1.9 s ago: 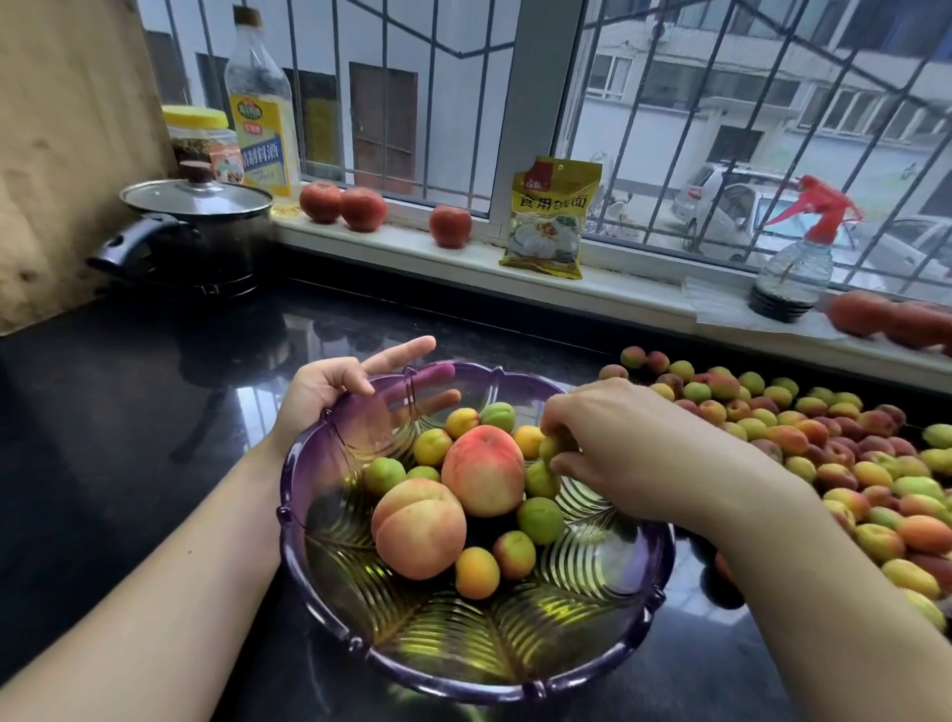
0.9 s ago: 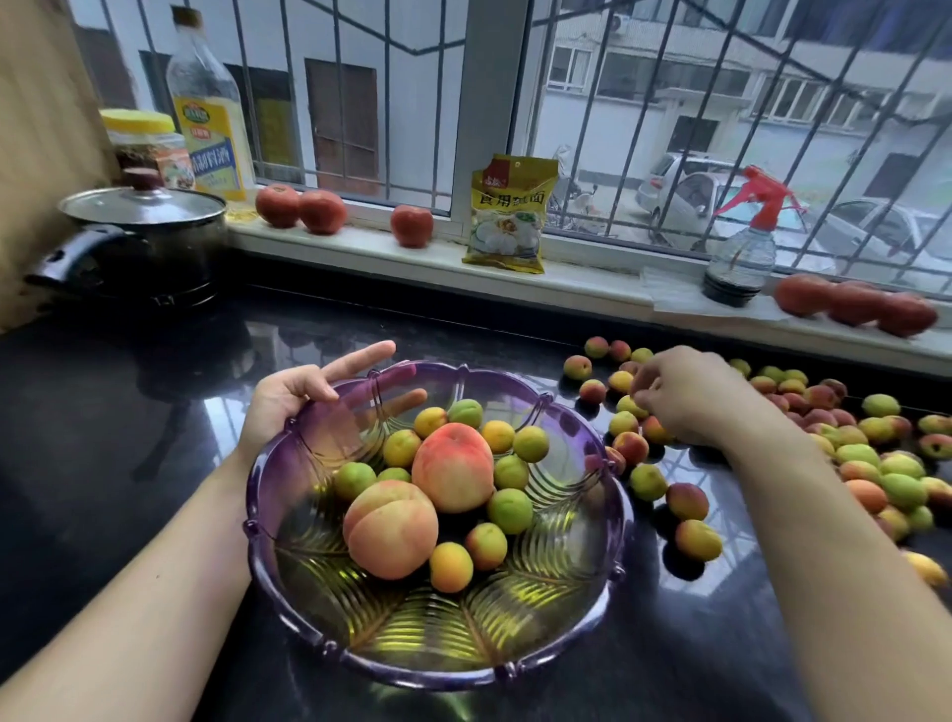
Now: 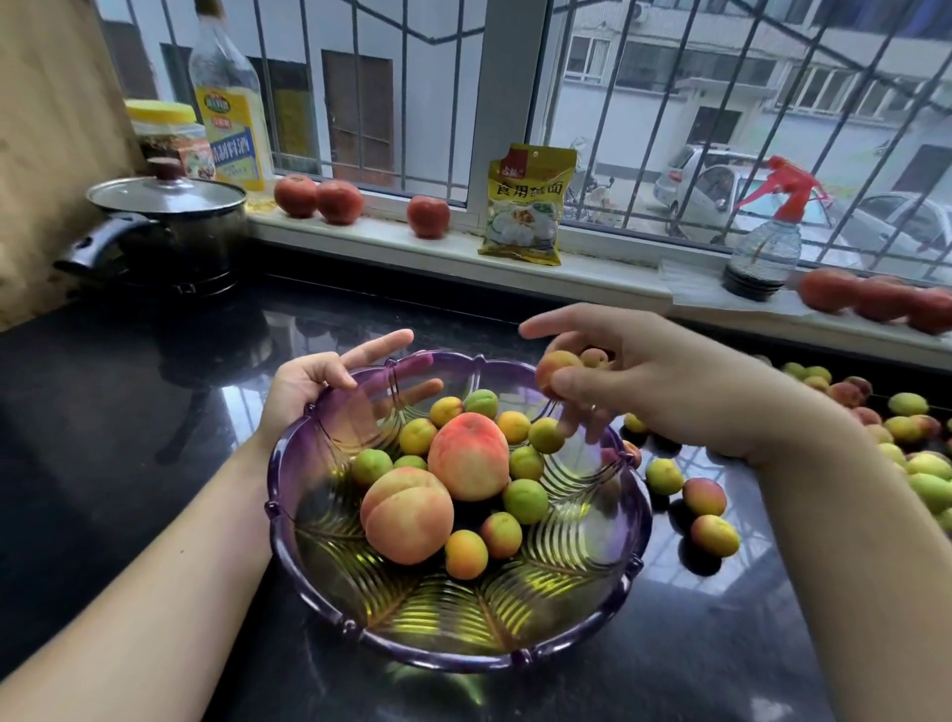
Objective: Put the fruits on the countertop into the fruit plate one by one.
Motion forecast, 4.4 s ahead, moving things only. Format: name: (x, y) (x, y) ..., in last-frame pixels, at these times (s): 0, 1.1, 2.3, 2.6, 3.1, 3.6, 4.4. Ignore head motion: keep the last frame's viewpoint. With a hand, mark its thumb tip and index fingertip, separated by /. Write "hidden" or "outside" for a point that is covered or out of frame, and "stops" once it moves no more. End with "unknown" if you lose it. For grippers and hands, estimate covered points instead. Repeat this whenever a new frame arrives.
yellow apricot with orange blush: (559, 372) (503, 569) (547, 565) stops
olive-green apricot with red blush: (626, 456) hidden hidden (493, 433) (505, 510) (535, 533) (575, 504)
left hand: (361, 385)/(418, 340) (366, 386)/(419, 338) (364, 381)/(415, 333) (361, 385)/(414, 338) (359, 384)/(416, 340) (356, 386)/(410, 339) (347, 419)/(374, 373)
right hand: (549, 376)/(519, 336) (512, 578)/(469, 546) (606, 377)/(590, 368) (481, 450)/(467, 418) (507, 530)/(483, 494) (537, 548)/(517, 518) (769, 461)/(766, 479)

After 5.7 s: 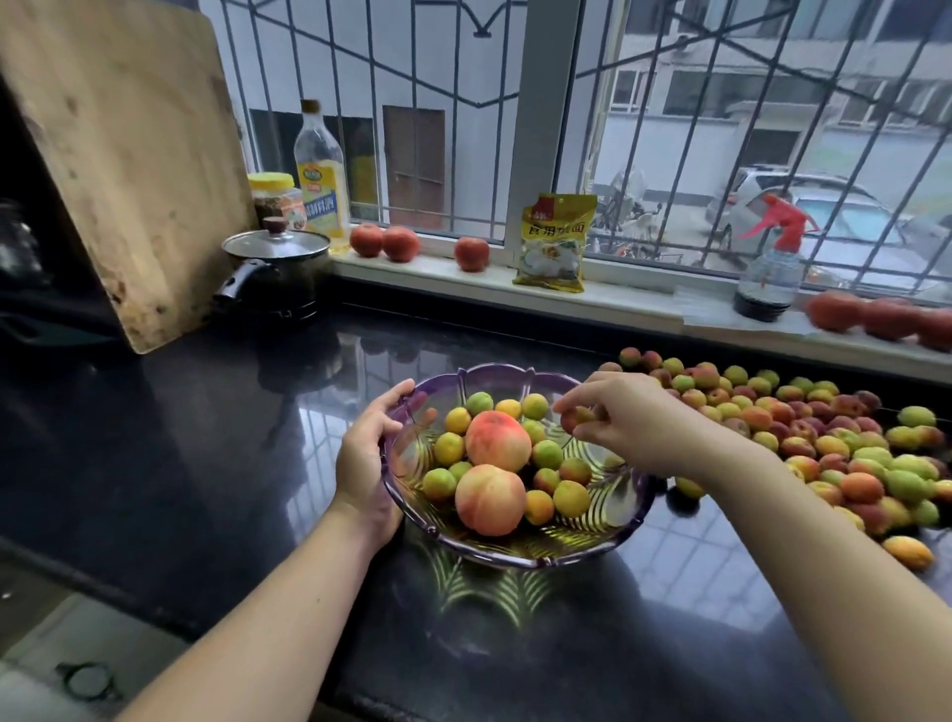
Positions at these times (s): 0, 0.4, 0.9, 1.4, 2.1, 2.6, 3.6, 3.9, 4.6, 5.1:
red and yellow apricot: (577, 420) (580, 444) stops
yellow apricot with crimson side: (689, 485) (689, 485) (689, 485) (694, 480) (669, 416) (625, 420) (558, 425) stops
green apricot: (661, 465) (661, 465) (661, 465) (661, 465) (661, 465) (663, 465) (667, 465) (699, 409) (564, 527) (549, 527)
right hand: (569, 425)/(547, 406) (588, 433)/(576, 441) (749, 409)/(728, 396) (685, 485)/(690, 459) (668, 418)/(663, 391) (550, 411)/(553, 402) (654, 469)/(655, 444) (694, 403)/(701, 382) (555, 526)/(577, 527) (518, 527)/(550, 513)

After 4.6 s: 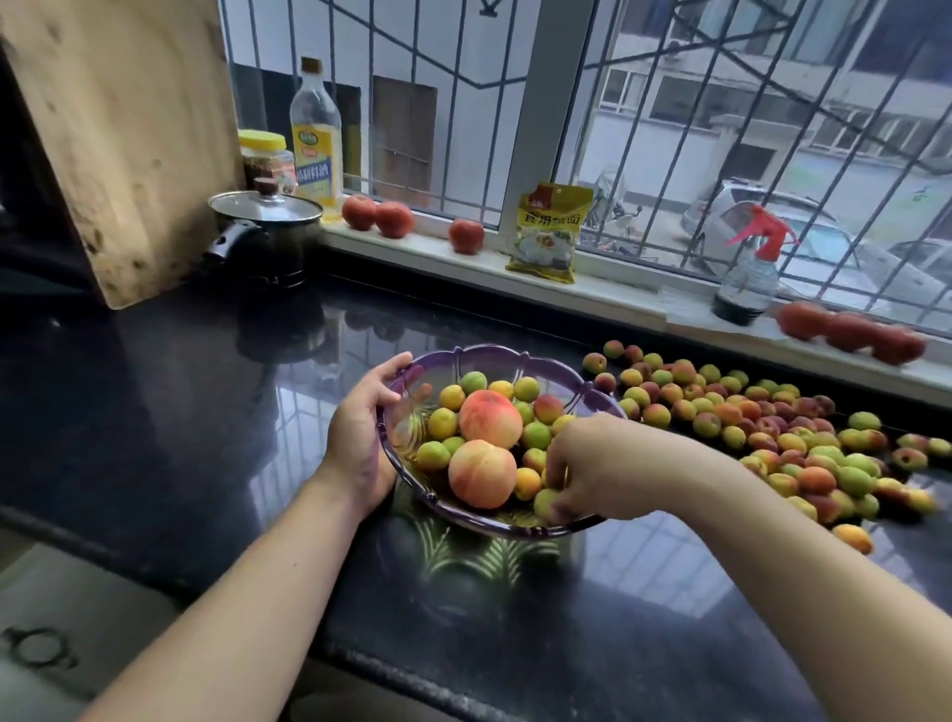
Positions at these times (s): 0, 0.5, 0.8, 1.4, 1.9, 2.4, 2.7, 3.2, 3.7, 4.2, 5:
purple translucent fruit bowl: (503, 441) (503, 441) (503, 441) (503, 441) (503, 441) (503, 441) (503, 441) (503, 441) (518, 447) (601, 489) (650, 527)
green apricot: (549, 505) (534, 504) (526, 504) stops
dark red and green apricot: (628, 409) (628, 409) (630, 409) (635, 407) (639, 405) (569, 485) (563, 489) (558, 490) (746, 542) stops
pale yellow apricot with red patch: (835, 610) (835, 610) (835, 610) (835, 610) (835, 610) (835, 610) (835, 610) (835, 610) hidden hidden (834, 514)
left hand: (394, 401)/(414, 364) (393, 401)/(413, 363) (394, 400)/(415, 363) (393, 399)/(414, 362) (388, 399)/(409, 362) (390, 400)/(412, 366) (388, 400)/(409, 367) (387, 402)/(408, 367) (404, 435)/(416, 375) (517, 519)/(468, 420) (490, 507)/(479, 463)
right hand: (546, 501)/(565, 503) (509, 501)/(542, 488) (598, 354)/(601, 367) (609, 431)/(626, 386) (633, 407)/(644, 398) (544, 485)/(560, 482) (539, 496)/(552, 486) (535, 497)/(564, 471) (704, 422)/(708, 436) (804, 590)/(799, 555) (849, 508)/(804, 478)

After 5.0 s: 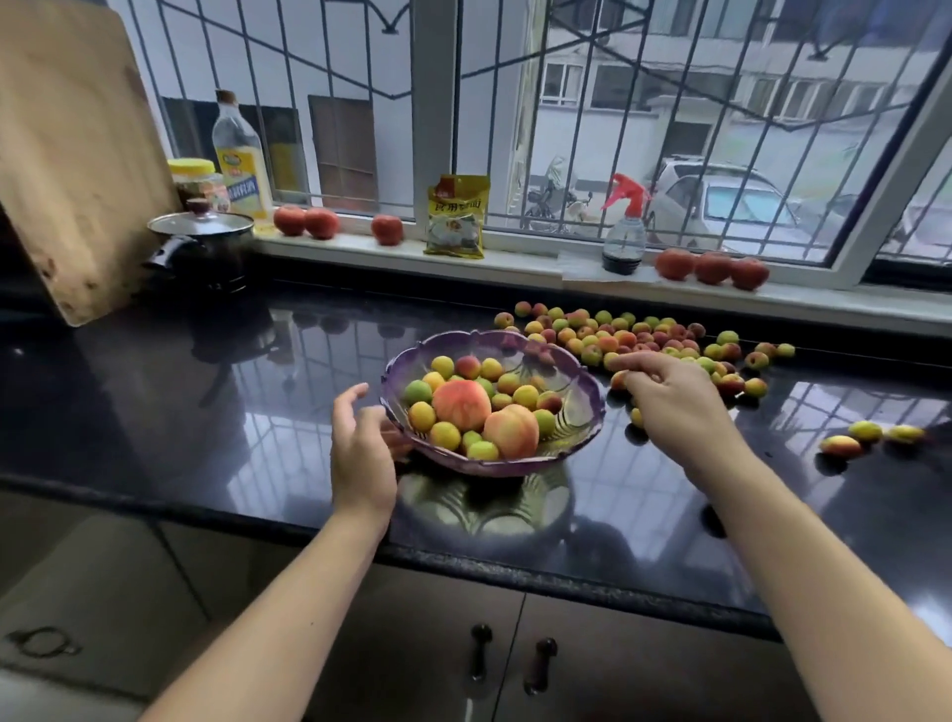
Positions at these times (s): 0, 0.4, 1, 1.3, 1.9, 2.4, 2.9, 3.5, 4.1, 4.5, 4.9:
purple translucent fruit bowl: (492, 402) (492, 402) (493, 402) (492, 402) (496, 403) (481, 400) (418, 405) (489, 388) (489, 390) (492, 390) (516, 393)
pale yellow apricot with red patch: (631, 380) (581, 377) (509, 407) (503, 403) (480, 457) (517, 444) stops
yellow-green apricot with orange blush: hidden hidden hidden hidden hidden hidden (550, 375) (555, 409) (556, 402) (553, 403) (572, 399)
left hand: (379, 408)/(377, 385) (364, 407)/(370, 397) (405, 392)/(413, 355) (401, 397)/(412, 356) (402, 399)/(412, 357) (384, 400)/(388, 356) (316, 411)/(328, 361) (405, 397)/(403, 352) (401, 402)/(403, 353) (408, 399)/(408, 355) (431, 395)/(426, 353)
right hand: (627, 368)/(603, 355) (565, 376)/(558, 360) (511, 419)/(488, 388) (508, 412)/(486, 393) (478, 455)/(470, 441) (617, 319)/(610, 319) (538, 378)/(536, 361) (534, 422)/(532, 398) (562, 395)/(545, 389) (555, 394)/(546, 384) (669, 461)/(656, 450)

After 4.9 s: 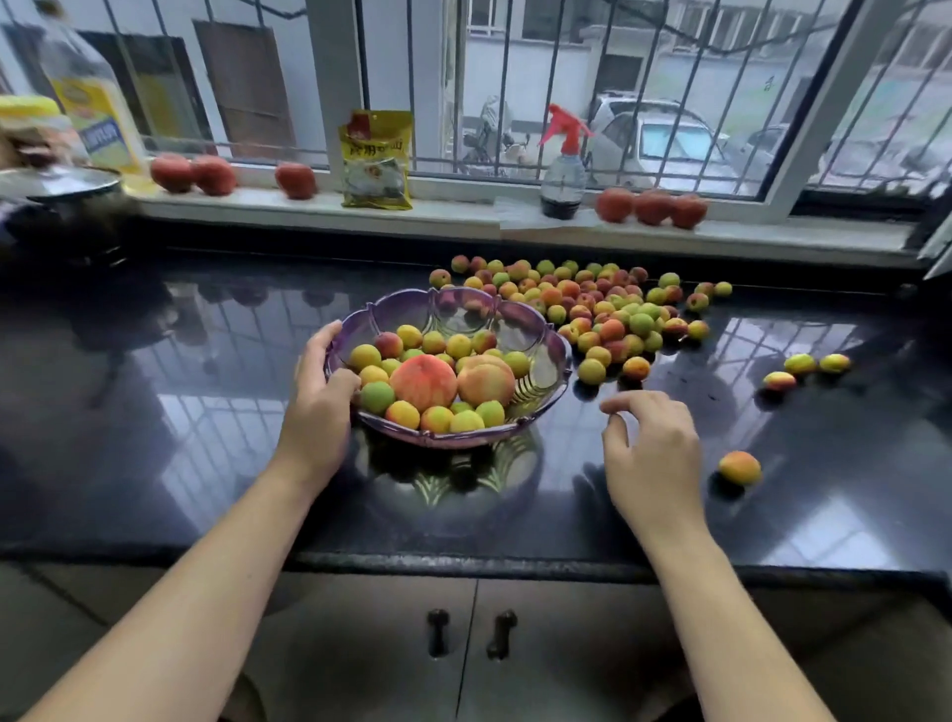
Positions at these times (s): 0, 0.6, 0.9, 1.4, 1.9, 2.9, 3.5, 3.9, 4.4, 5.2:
large yellow-orange apricot: hidden hidden (627, 429) (623, 422) (516, 359) (460, 425) stops
round orange-yellow apricot: (739, 469) (739, 469) (739, 469) (739, 469) hidden hidden hidden (571, 328) (511, 329) (492, 412)
left hand: (353, 375)/(345, 325) (345, 374)/(343, 327) (350, 375)/(343, 330) (349, 374)/(344, 329) (347, 373)/(344, 325) (355, 375)/(347, 331) (348, 374)/(345, 325) (345, 368)/(328, 316) (340, 326)/(350, 331) (335, 330)/(348, 328)
right hand: (618, 420)/(604, 409) (635, 455)/(631, 427) (618, 425)/(620, 398) (616, 426)/(632, 407) (511, 374)/(494, 348) (523, 355)/(528, 352) (709, 476)/(690, 442) (567, 323)/(553, 312) (513, 344)/(500, 294) (474, 414)/(479, 397)

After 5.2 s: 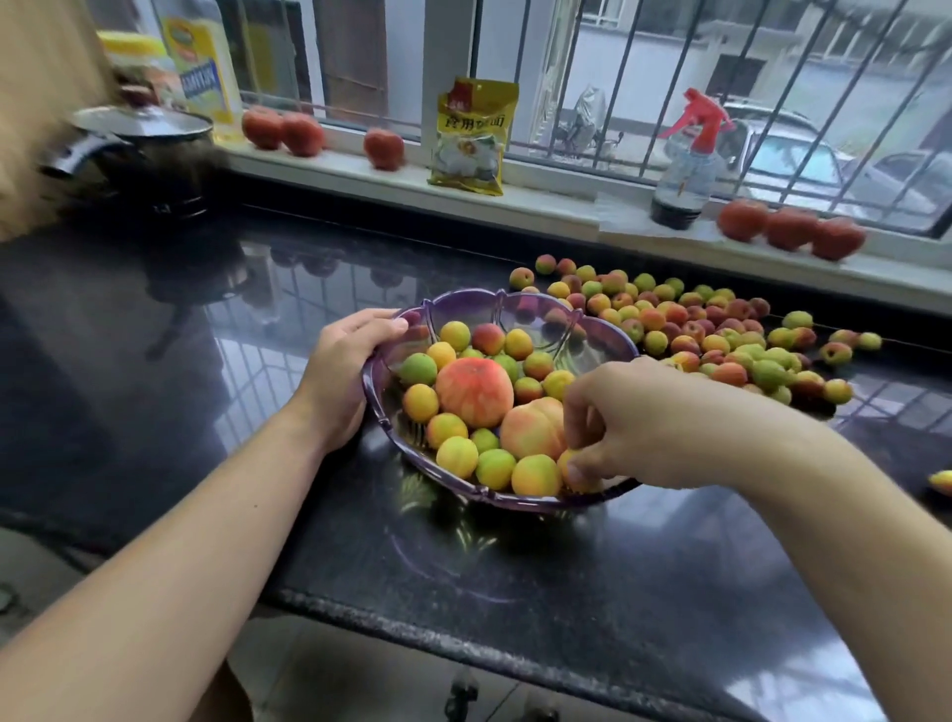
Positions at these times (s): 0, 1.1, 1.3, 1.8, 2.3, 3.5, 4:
oval orange apricot: (748, 425) (748, 425) (748, 428) (667, 348) (619, 393) (609, 412) (611, 414)
right hand: (557, 468)/(569, 449) (738, 409)/(756, 424) (735, 444)/(755, 441) (664, 361)/(657, 332) (625, 413)/(607, 373) (605, 417)/(598, 392) (759, 352)/(751, 386)

